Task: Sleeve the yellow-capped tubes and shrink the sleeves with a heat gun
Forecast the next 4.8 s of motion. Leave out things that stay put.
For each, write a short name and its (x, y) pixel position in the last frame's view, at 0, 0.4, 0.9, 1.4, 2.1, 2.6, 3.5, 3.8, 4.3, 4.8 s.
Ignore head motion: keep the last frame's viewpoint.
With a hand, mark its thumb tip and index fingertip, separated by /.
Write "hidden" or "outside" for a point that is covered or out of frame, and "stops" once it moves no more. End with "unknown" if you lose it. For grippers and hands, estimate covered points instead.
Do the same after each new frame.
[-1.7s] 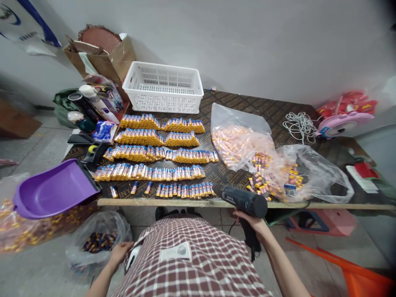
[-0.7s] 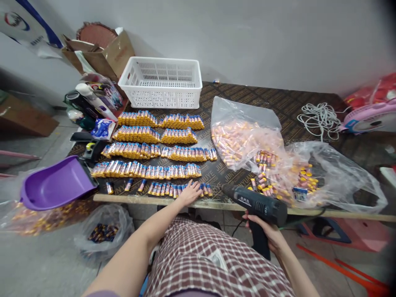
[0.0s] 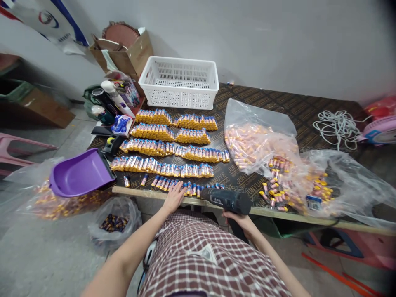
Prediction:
black heat gun: (230, 202) (254, 205) (245, 205) (206, 194) (164, 183) (140, 178) (225, 199) (206, 196) (214, 199) (252, 209)
small bunch of sleeved yellow-capped tubes: (162, 184) (163, 184) (163, 183) (160, 183) (153, 181) stops
left hand: (183, 195)/(187, 188) (181, 189)/(171, 181) (178, 187)/(173, 182) (166, 186)/(163, 184) (131, 198)/(131, 195) (119, 225)/(121, 223) (173, 191)/(167, 190) (169, 192)/(165, 194) (168, 190)/(167, 189) (190, 191)/(184, 183)
right hand: (224, 213)/(222, 212) (243, 213)/(242, 212) (236, 216)/(235, 214) (201, 206)/(201, 206) (162, 196)/(166, 199) (139, 190)/(141, 189) (215, 210)/(217, 211) (201, 208)/(204, 210) (207, 209)/(211, 214) (241, 215)/(240, 215)

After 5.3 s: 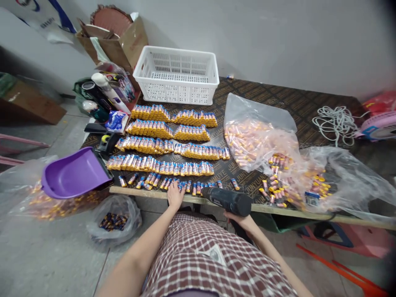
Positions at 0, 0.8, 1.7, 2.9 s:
black heat gun: (230, 202) (183, 187) (164, 184) (232, 197)
left hand: (183, 188)/(178, 182) (146, 190)/(141, 186) (129, 194)/(128, 191) (145, 179)/(139, 176)
right hand: (224, 213)/(225, 215) (178, 199)/(184, 201) (160, 197)/(165, 198) (222, 206)/(224, 209)

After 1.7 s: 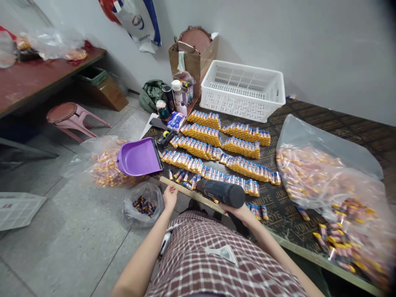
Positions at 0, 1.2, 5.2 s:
black heat gun: (224, 194) (297, 235) (178, 168)
left hand: (176, 189)/(175, 186) (193, 179)/(186, 175) (144, 229)/(146, 232)
right hand: (221, 206)/(223, 208) (281, 240)/(283, 244) (176, 179)/(177, 173)

